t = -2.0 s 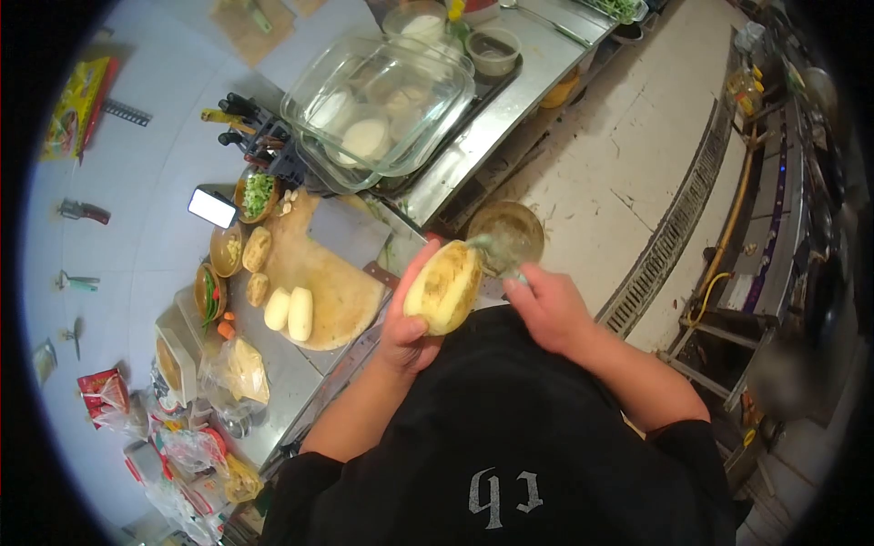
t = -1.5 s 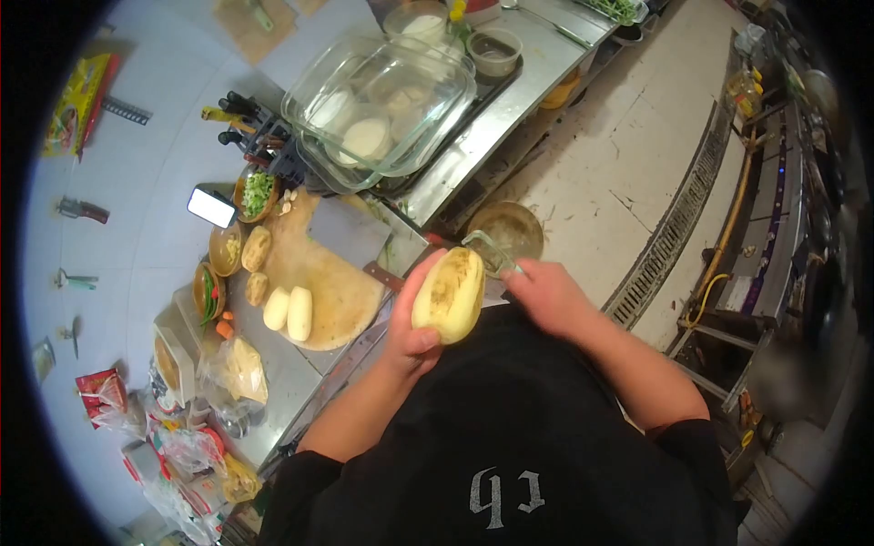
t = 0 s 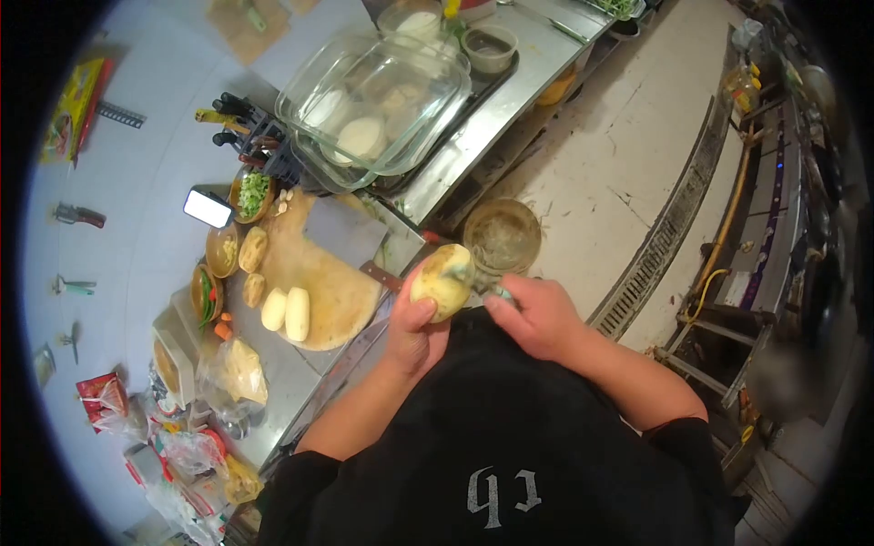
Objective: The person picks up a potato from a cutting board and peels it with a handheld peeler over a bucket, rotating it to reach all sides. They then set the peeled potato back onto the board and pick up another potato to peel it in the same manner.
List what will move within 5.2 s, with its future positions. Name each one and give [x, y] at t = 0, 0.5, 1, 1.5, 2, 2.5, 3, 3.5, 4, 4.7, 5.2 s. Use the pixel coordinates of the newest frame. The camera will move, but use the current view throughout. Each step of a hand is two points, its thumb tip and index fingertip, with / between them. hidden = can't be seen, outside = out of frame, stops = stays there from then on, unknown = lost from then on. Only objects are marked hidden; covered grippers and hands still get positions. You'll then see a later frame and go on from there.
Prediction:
oval yellow potato: [442, 283] [443, 287] [449, 300] [445, 287] [448, 309] [446, 297] [431, 302] [437, 296] [441, 286] [438, 294] [438, 294]
teal-handled vegetable peeler: [488, 284] [502, 265] [496, 269] [495, 281] [506, 271] [499, 290] [489, 264] [484, 286] [478, 297] [488, 269] [490, 265]
left hand: [428, 305]/[444, 254] [429, 305]/[443, 257] [416, 321]/[455, 261] [432, 315]/[440, 247] [437, 342]/[449, 259] [438, 334]/[442, 249] [406, 334]/[438, 260] [414, 326]/[439, 250] [430, 309]/[440, 248] [433, 326]/[437, 246] [427, 329]/[437, 246]
right hand: [488, 298]/[505, 303] [502, 275]/[512, 289] [495, 278]/[505, 291] [498, 295]/[507, 302] [506, 287]/[516, 295] [499, 308]/[514, 312] [493, 278]/[508, 288] [485, 302]/[506, 305] [482, 307]/[499, 306] [487, 284]/[502, 290] [493, 279]/[508, 286]

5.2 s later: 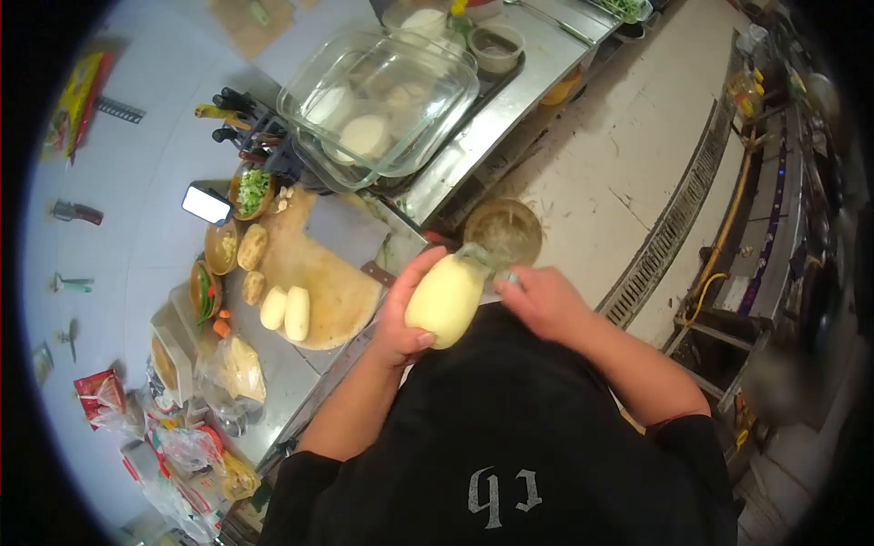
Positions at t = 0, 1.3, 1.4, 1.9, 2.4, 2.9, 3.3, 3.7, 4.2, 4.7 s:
oval yellow potato: [444, 300] [452, 296] [453, 294] [460, 302] [458, 308] [456, 316] [462, 311] [463, 315] [475, 307] [459, 305]
teal-handled vegetable peeler: [496, 270] [501, 286] [495, 302] [499, 312] [497, 316] [509, 276] [498, 304] [520, 263] [517, 258] [533, 229]
left hand: [434, 337]/[443, 251] [461, 330]/[437, 246] [462, 326]/[439, 243] [472, 336]/[448, 249] [465, 337]/[449, 253] [460, 348]/[451, 256] [468, 359]/[443, 245] [469, 366]/[452, 248] [479, 363]/[462, 246] [466, 361]/[451, 252]
right hand: [499, 285]/[512, 292] [504, 300]/[516, 303] [501, 311]/[515, 309] [504, 328]/[524, 319] [500, 330]/[517, 320] [508, 291]/[518, 300] [501, 313]/[518, 309] [520, 279]/[515, 292] [503, 273]/[497, 270] [519, 257]/[534, 244]

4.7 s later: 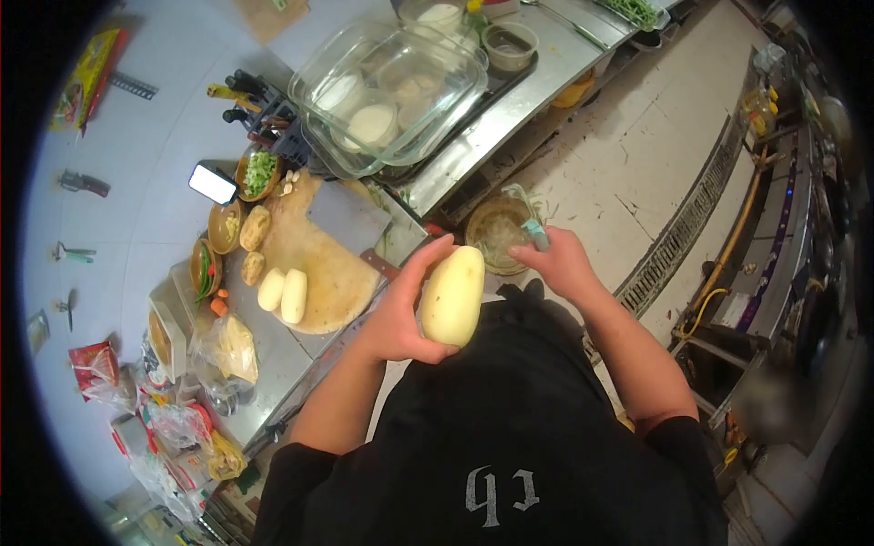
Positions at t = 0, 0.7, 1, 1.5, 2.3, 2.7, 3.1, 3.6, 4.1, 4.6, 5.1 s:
oval yellow potato: [452, 296] [454, 301] [458, 296] [463, 293] [460, 294] [300, 269] [283, 249] stops
teal-handled vegetable peeler: [533, 227] [511, 256] [522, 263] [531, 248] [541, 243] [467, 252] [395, 280] [387, 286] [384, 267] [479, 248] [493, 291]
large oblong potato: [254, 228] [254, 228] [254, 228] [254, 228] [254, 228] [254, 228] [254, 228] [256, 220] [297, 238] [438, 276] [451, 292]
left hand: [454, 352]/[446, 242] [453, 350]/[452, 243] [455, 347]/[454, 242] [463, 342]/[455, 240] [474, 333]/[441, 250] [317, 283]/[283, 249] [297, 254]/[266, 235] [266, 207]/[241, 238] [285, 259]/[282, 212] [442, 299]/[419, 238] [460, 315]/[436, 253]
right hand: [516, 254]/[532, 242] [511, 270]/[530, 275] [517, 276]/[528, 282] [526, 263]/[536, 268] [537, 254]/[542, 245] [459, 275]/[465, 272] [387, 302]/[394, 301] [378, 304]/[385, 304] [370, 285]/[378, 276] [468, 267]/[465, 269] [492, 305]/[511, 295]

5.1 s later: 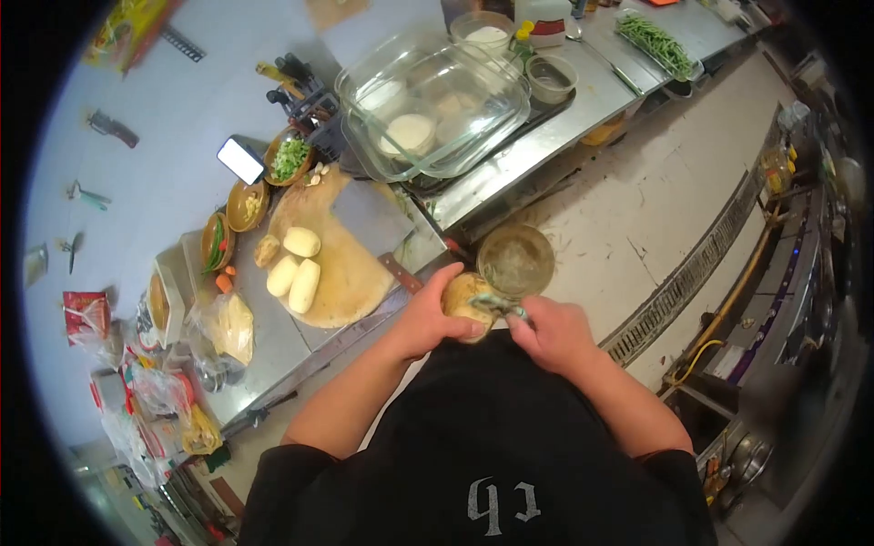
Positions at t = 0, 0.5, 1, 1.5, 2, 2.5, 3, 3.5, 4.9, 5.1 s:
teal-handled vegetable peeler: [511, 308] [494, 318] [510, 292] [506, 288] [491, 324] [512, 293] [507, 294] [489, 330] [516, 281] [513, 283]
large oblong potato: [468, 304] [457, 306] [450, 318] [453, 326] [454, 306] [445, 310] [449, 316] [461, 310] [470, 304] [465, 304]
left hand: [477, 327]/[459, 266] [456, 335]/[451, 262] [429, 362]/[456, 253] [436, 378]/[459, 260] [442, 356]/[454, 245] [417, 352]/[461, 254] [414, 353]/[463, 261] [458, 337]/[460, 270] [471, 347]/[455, 247] [461, 343]/[457, 254]
right hand: [509, 322]/[526, 315] [493, 333]/[505, 330] [509, 303]/[512, 319] [506, 301]/[520, 310] [491, 338]/[508, 336] [509, 308]/[515, 327] [506, 307]/[512, 328] [485, 348]/[509, 345] [502, 287]/[494, 284] [501, 287]/[494, 284]

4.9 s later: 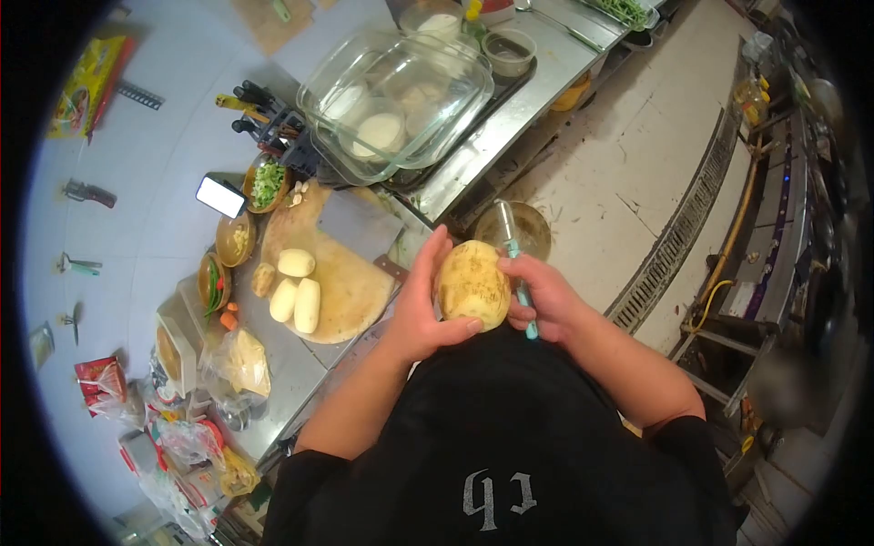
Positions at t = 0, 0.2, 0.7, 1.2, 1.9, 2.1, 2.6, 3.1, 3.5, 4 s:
teal-handled vegetable peeler: [513, 255] [511, 257] [502, 282] [501, 302] [484, 311] [483, 317] [495, 290] [503, 269] [498, 271] [491, 288]
large oblong potato: [472, 287] [467, 287] [449, 279] [456, 297] [439, 290] [442, 291] [437, 292] [437, 294] [438, 292] [444, 284]
left hand: [481, 330]/[445, 233] [470, 328]/[449, 239] [453, 307]/[426, 242] [452, 331]/[442, 249] [437, 322]/[419, 252] [437, 322]/[420, 254] [415, 314]/[433, 256] [406, 320]/[442, 258] [389, 312]/[448, 255] [389, 302]/[456, 248]
right hand: [501, 264]/[492, 262] [499, 263]/[492, 262] [504, 301]/[521, 301] [502, 317]/[517, 316] [483, 333]/[505, 326] [484, 334]/[506, 326] [494, 308]/[509, 315] [501, 281]/[511, 302] [503, 280]/[515, 290] [487, 303]/[497, 306]

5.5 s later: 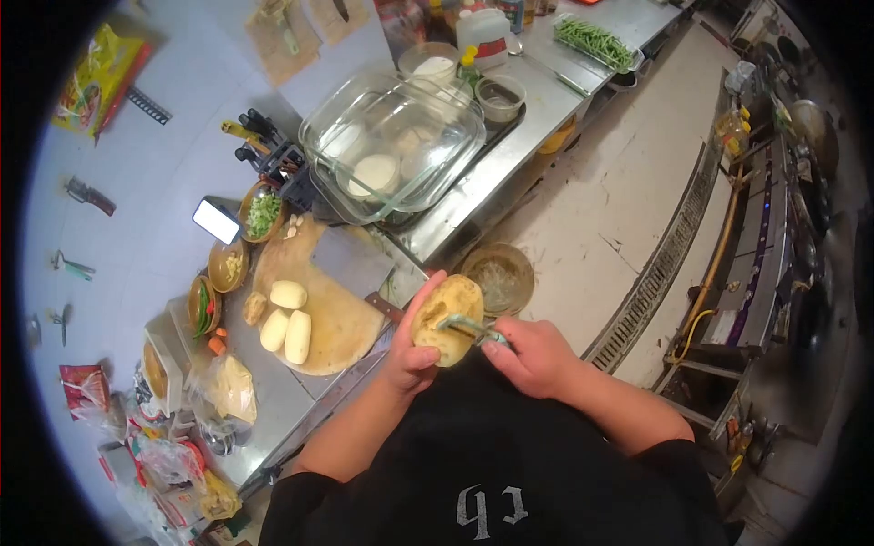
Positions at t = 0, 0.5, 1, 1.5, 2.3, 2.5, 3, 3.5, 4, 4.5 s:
teal-handled vegetable peeler: [483, 332] [498, 302] [484, 322] [491, 304] [490, 303] [472, 341] [472, 332] [486, 302] [516, 294] [532, 308]
large oblong potato: [447, 319] [454, 329] [450, 324] [437, 321] [432, 324] [431, 321] [432, 326] [425, 330] [417, 331] [424, 353]
left hand: [434, 352]/[445, 276] [447, 372]/[454, 282] [448, 363]/[440, 277] [431, 353]/[433, 279] [423, 363]/[427, 284] [427, 356]/[420, 284] [421, 357]/[426, 287] [405, 359]/[421, 299] [353, 339]/[434, 289] [342, 369]/[455, 303]
right hand: [486, 344]/[497, 338] [499, 305]/[511, 326] [484, 336]/[497, 340] [493, 316]/[497, 333] [489, 315]/[496, 330] [473, 357]/[480, 358] [472, 345]/[479, 354] [485, 309]/[496, 325] [506, 310]/[500, 321] [498, 338]/[492, 335]

